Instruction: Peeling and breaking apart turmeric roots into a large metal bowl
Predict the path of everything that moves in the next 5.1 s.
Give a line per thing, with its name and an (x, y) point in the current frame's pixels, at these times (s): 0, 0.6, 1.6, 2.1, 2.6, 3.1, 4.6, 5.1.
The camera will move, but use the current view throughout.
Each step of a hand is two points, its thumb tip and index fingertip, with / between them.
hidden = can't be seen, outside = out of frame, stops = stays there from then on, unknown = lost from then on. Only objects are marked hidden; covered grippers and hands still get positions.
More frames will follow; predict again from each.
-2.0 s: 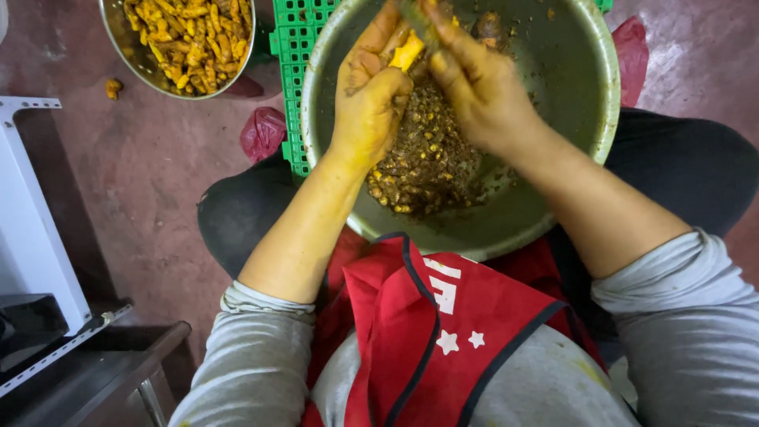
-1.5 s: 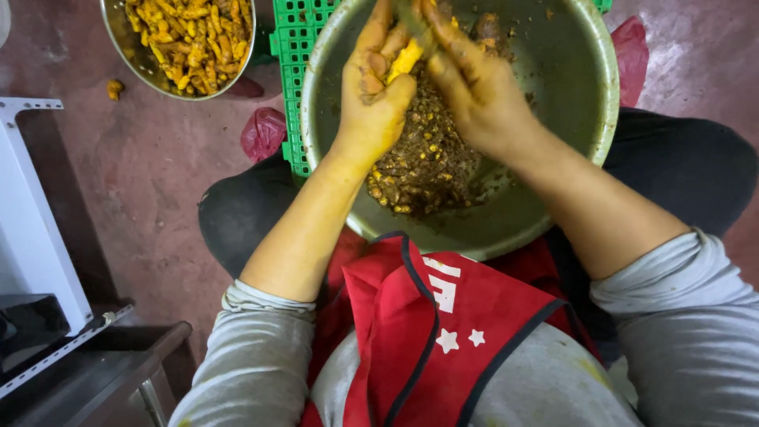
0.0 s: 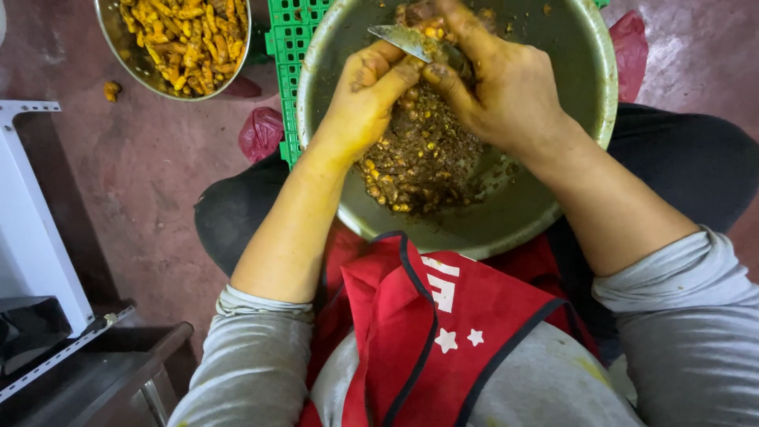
small paring knife: (409, 42) (418, 25) (425, 20) (424, 20) (429, 20) (425, 19) (460, 15) (457, 17)
long turmeric root: (422, 50) (415, 52) (416, 52) (411, 56) (420, 53) (412, 58) (441, 34) (402, 32)
left hand: (422, 69)/(439, 51) (416, 70)/(438, 37) (418, 68)/(426, 29) (418, 72)/(423, 26) (418, 72)/(422, 24) (420, 72)/(416, 41) (422, 68)/(432, 50) (393, 42)/(372, 13)
right hand: (433, 71)/outside (439, 56)/(437, 5) (442, 51)/(433, 11) (442, 47)/(428, 11) (446, 42)/(432, 18) (442, 45)/(445, 43) (464, 21)/(448, 47) (466, 30)/(458, 63)

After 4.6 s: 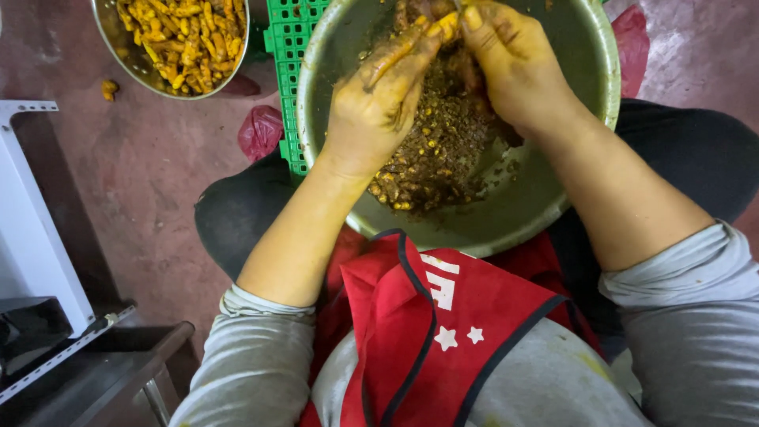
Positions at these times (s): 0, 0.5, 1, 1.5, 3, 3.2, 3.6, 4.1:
small paring knife: (458, 9) (455, 12) (430, 82) (427, 81) (425, 89) (427, 43) (420, 49) (418, 44)
long turmeric root: (439, 30) (399, 27) (407, 77) (407, 88) (407, 69) (402, 61) (412, 55) (417, 56)
left hand: (421, 64)/(430, 45) (390, 38)/(368, 8) (406, 41)/(425, 35) (415, 46)/(426, 53) (410, 35)/(418, 30) (397, 37)/(411, 28) (417, 64)/(414, 16) (421, 88)/(420, 23)
right hand: (463, 16)/(446, 43) (464, 25)/(456, 59) (414, 124)/(440, 82) (406, 141)/(428, 53) (407, 118)/(426, 91) (435, 64)/(433, 15) (435, 67)/(431, 13) (434, 67)/(436, 9)

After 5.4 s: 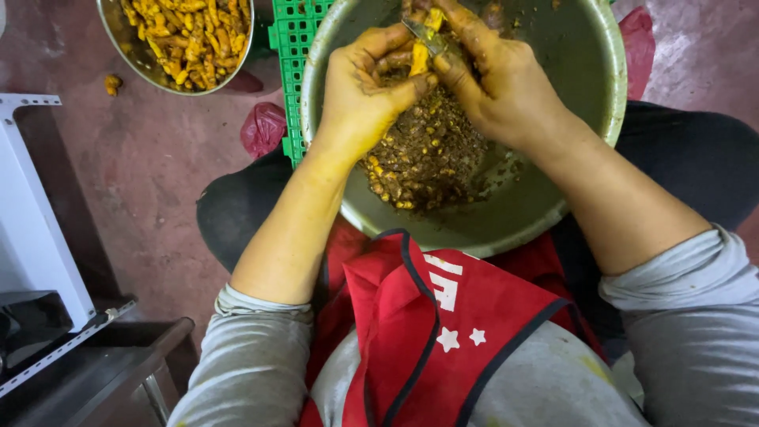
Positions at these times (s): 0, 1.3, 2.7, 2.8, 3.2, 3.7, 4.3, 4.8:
small paring knife: (427, 38) (457, 10) (444, 34) (446, 17) (452, 4) (450, 15) (460, 22) (467, 27)
long turmeric root: (423, 47) (439, 37) (434, 44) (432, 45) (435, 34) (424, 37) (431, 29) (409, 102)
left hand: (437, 79)/(425, 29) (428, 62)/(422, 23) (434, 66)/(437, 34) (433, 66)/(436, 32) (432, 54)/(440, 33) (411, 60)/(431, 11) (420, 65)/(419, 16) (397, 106)/(415, 85)
right hand: (438, 59)/(440, 2) (467, 32)/(459, 4) (453, 49)/(438, 3) (462, 45)/(447, 17) (470, 35)/(450, 48) (465, 39)/(476, 40) (458, 74)/(451, 44) (468, 54)/(484, 50)

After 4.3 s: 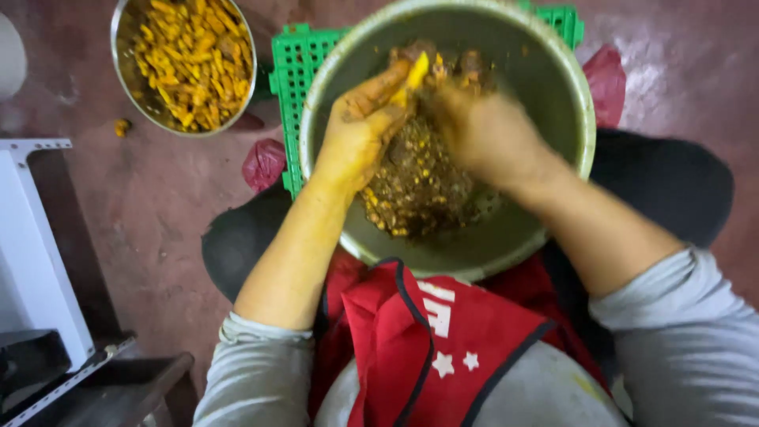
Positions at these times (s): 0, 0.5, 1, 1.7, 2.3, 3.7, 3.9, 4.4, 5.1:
small paring knife: (439, 71) (445, 75) (441, 96) (454, 106) (432, 81) (433, 91) (423, 116) (434, 77) (417, 116)
long turmeric root: (414, 77) (398, 140) hidden hidden hidden hidden hidden hidden hidden
small turmeric piece: hidden hidden hidden hidden (400, 101) (426, 105) (425, 102) (418, 96) (422, 101)
left hand: (406, 108)/(403, 67) (386, 144)/(403, 124) (312, 80)/(298, 55) (392, 207)/(393, 155) (402, 107)/(406, 72) (420, 106)/(433, 80) (417, 103)/(428, 82) (411, 100)/(411, 75) (415, 102)/(416, 88)
right hand: (439, 115)/(432, 90) (448, 98)/(462, 94) (446, 128)/(474, 113) (456, 141)/(482, 118) (421, 126)/(447, 89) (421, 123)/(443, 84) (421, 128)/(445, 114) (426, 116)/(458, 96) (423, 128)/(449, 115)

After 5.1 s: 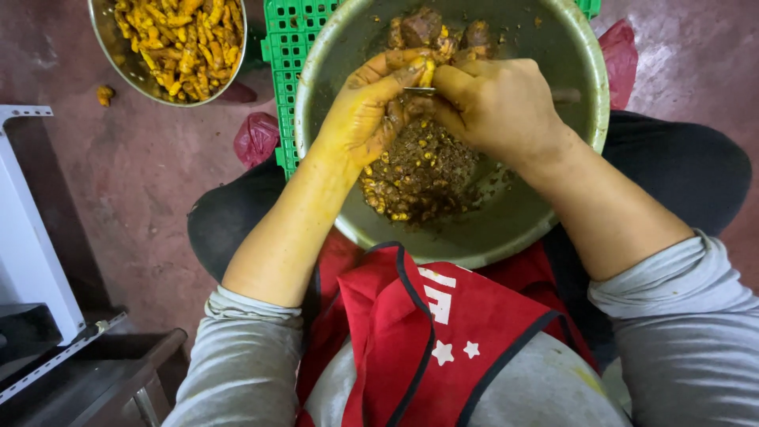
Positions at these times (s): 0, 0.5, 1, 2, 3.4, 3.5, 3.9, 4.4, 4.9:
small paring knife: (421, 89) (439, 67) (434, 50) (437, 46) (438, 64) (437, 69) (445, 64) (438, 76) (445, 58)
right hand: (426, 103)/(455, 90) (408, 104)/(450, 77) (422, 95)/(462, 66) (422, 99)/(465, 67) (426, 93)/(464, 72) (429, 93)/(458, 69) (420, 97)/(468, 74) (435, 98)/(456, 78) (418, 98)/(459, 76)

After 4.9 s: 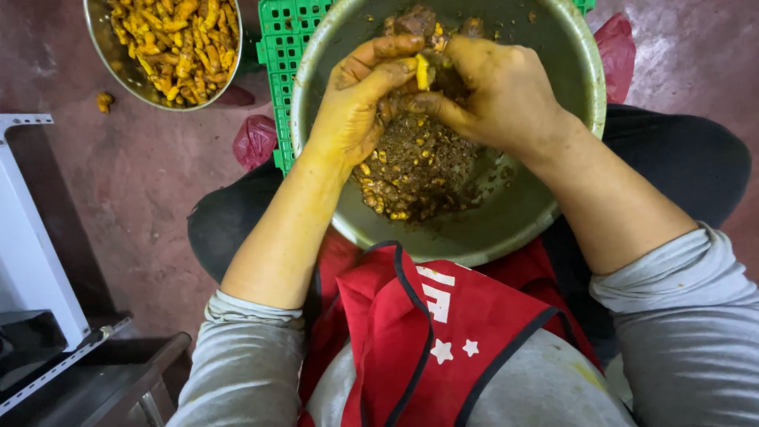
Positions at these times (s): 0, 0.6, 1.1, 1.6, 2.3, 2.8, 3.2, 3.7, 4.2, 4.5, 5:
small paring knife: (439, 58) (438, 56) (434, 74) (440, 55) (437, 60) (432, 55) (433, 60) (433, 73) (434, 47) (431, 53) (429, 79)
right hand: (413, 98)/(453, 75) (415, 103)/(454, 69) (420, 96)/(451, 75) (417, 100)/(458, 76) (417, 104)/(438, 63) (417, 98)/(453, 68) (416, 91)/(447, 67) (419, 95)/(448, 74) (408, 101)/(458, 66) (423, 94)/(454, 71) (417, 102)/(451, 85)

